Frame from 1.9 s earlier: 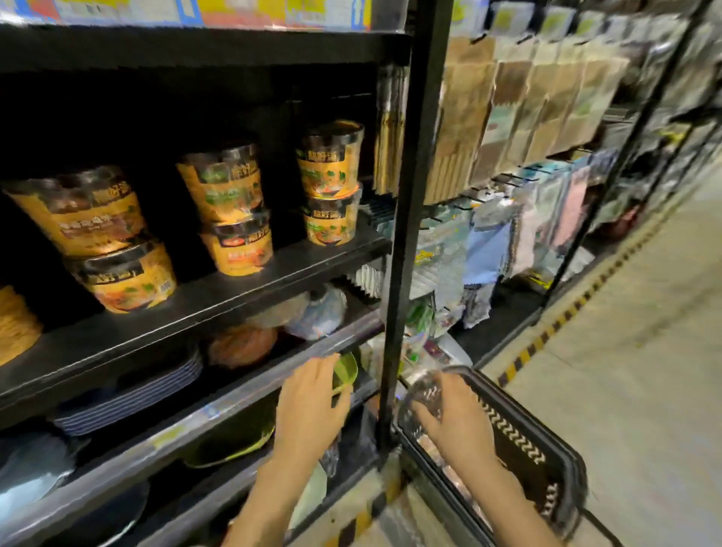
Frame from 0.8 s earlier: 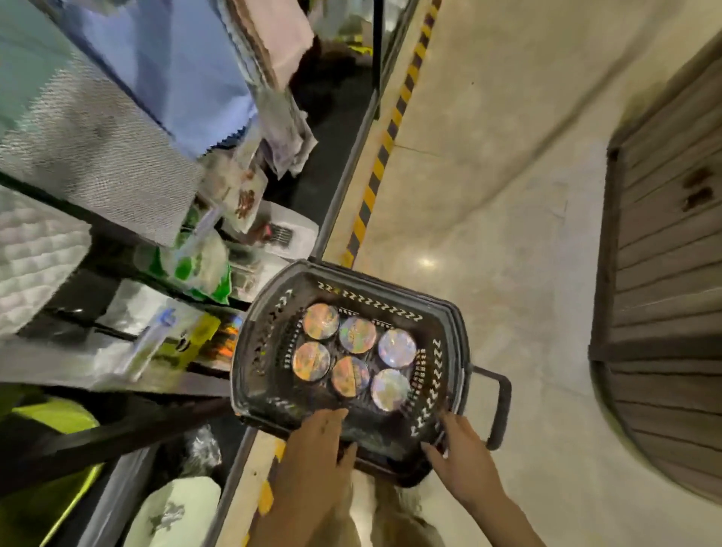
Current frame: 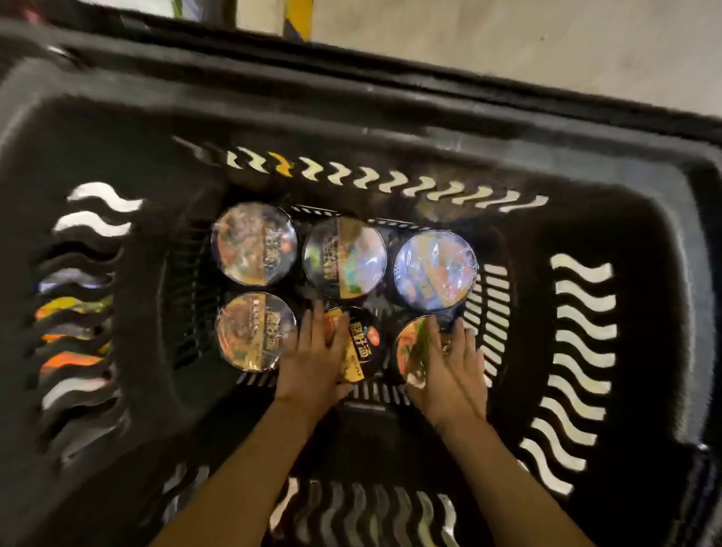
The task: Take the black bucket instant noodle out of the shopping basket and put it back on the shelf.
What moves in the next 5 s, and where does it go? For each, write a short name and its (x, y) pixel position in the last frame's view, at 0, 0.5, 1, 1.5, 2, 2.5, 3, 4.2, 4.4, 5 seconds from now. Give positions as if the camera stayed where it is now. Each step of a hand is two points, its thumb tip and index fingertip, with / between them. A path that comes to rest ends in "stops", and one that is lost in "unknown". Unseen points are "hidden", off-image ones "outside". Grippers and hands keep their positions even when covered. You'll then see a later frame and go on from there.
yellow noodle cup with black lid: (350, 343) (353, 345) (348, 340) (351, 344) (304, 385) hidden hidden hidden hidden hidden
yellow noodle cup with black lid and green label: (426, 351) (422, 350) (428, 341) (427, 337) (523, 420) hidden hidden hidden hidden hidden
left hand: (356, 374)/(345, 302) (365, 386)/(341, 309) (365, 365)/(310, 324) (374, 371)/(320, 329) (329, 410)/(287, 372) unknown
right hand: (401, 376)/(435, 309) (394, 389)/(427, 319) (421, 360)/(465, 330) (399, 353)/(450, 325) (461, 431)/(534, 366) unknown

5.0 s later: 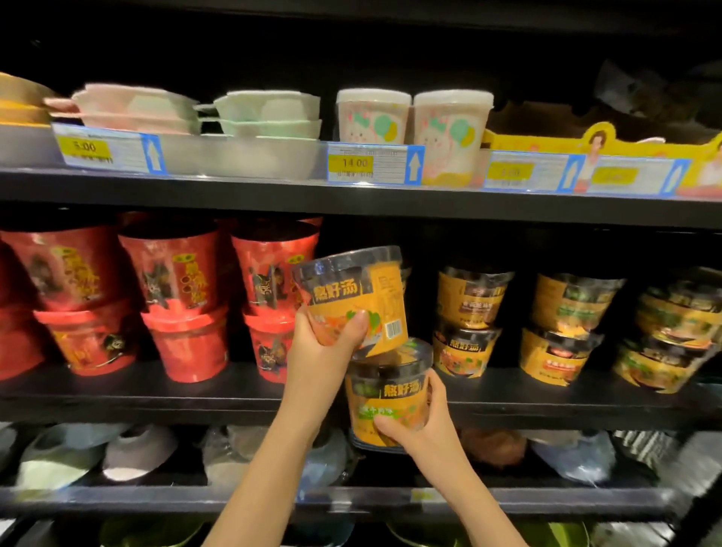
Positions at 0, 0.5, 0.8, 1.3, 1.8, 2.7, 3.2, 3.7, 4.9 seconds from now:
yellow noodle cup with black lid: (354, 302) (373, 309) (374, 305) (370, 291) stops
yellow noodle cup with black lid and green label: (388, 395) (387, 376) (382, 362) (376, 350) stops
left hand: (374, 314)/(340, 299) (398, 332)/(345, 287) (392, 328)/(345, 297) (383, 315)/(362, 307) (376, 338)/(342, 300) outside outside outside outside
right hand: (368, 422)/(414, 360) (362, 401)/(402, 344) (358, 382)/(389, 341) (355, 365)/(386, 340) (381, 374)/(411, 336) outside outside outside outside

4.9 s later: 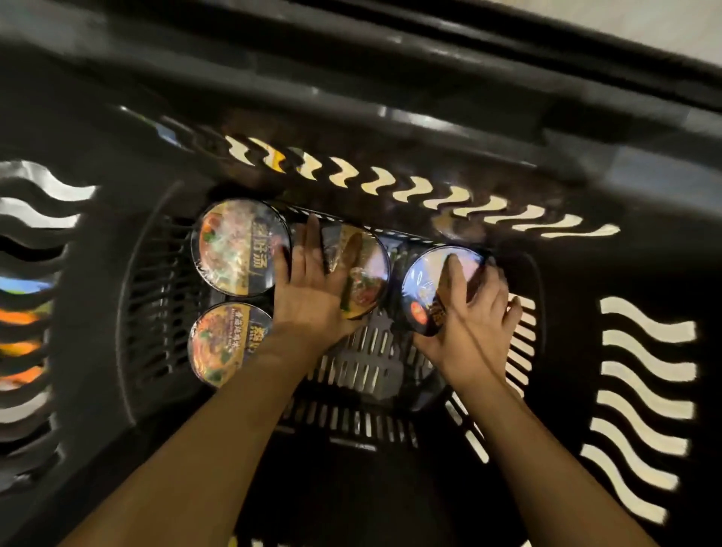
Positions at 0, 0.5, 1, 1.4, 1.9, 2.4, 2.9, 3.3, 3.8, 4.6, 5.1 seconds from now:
yellow noodle cup with black lid and green label: (351, 271) (351, 325) (341, 327) (351, 318) (274, 372) hidden hidden hidden hidden hidden hidden
yellow noodle cup with black lid and red label: (442, 289) (427, 325) (440, 320) (441, 322) (574, 446) hidden hidden hidden hidden hidden hidden
left hand: (372, 309)/(350, 225) (372, 322)/(352, 285) (367, 363)/(299, 334) (390, 334)/(307, 312) (295, 427)/(173, 362) unknown
right hand: (409, 337)/(455, 262) (415, 329)/(431, 280) (405, 340)/(471, 322) (410, 334)/(468, 306) (495, 531)/(635, 370) unknown

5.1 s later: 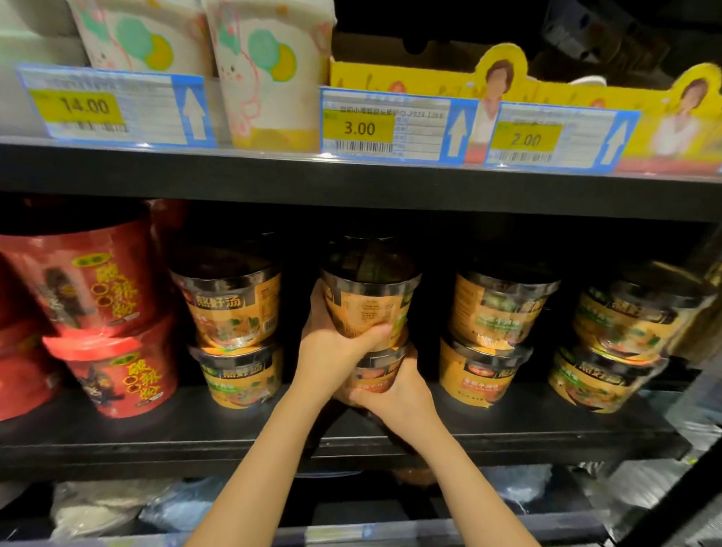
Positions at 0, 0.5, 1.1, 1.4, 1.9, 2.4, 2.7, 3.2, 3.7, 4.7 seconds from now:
yellow noodle cup with black lid and red label: (375, 370) (373, 367) (355, 367) stops
left hand: (395, 330)/(330, 278) (390, 326)/(327, 282) (499, 456)/(489, 404) outside outside outside outside outside outside outside
right hand: (340, 389)/(384, 349) (341, 389)/(377, 357) (523, 512)/(542, 471) outside outside outside outside outside outside outside

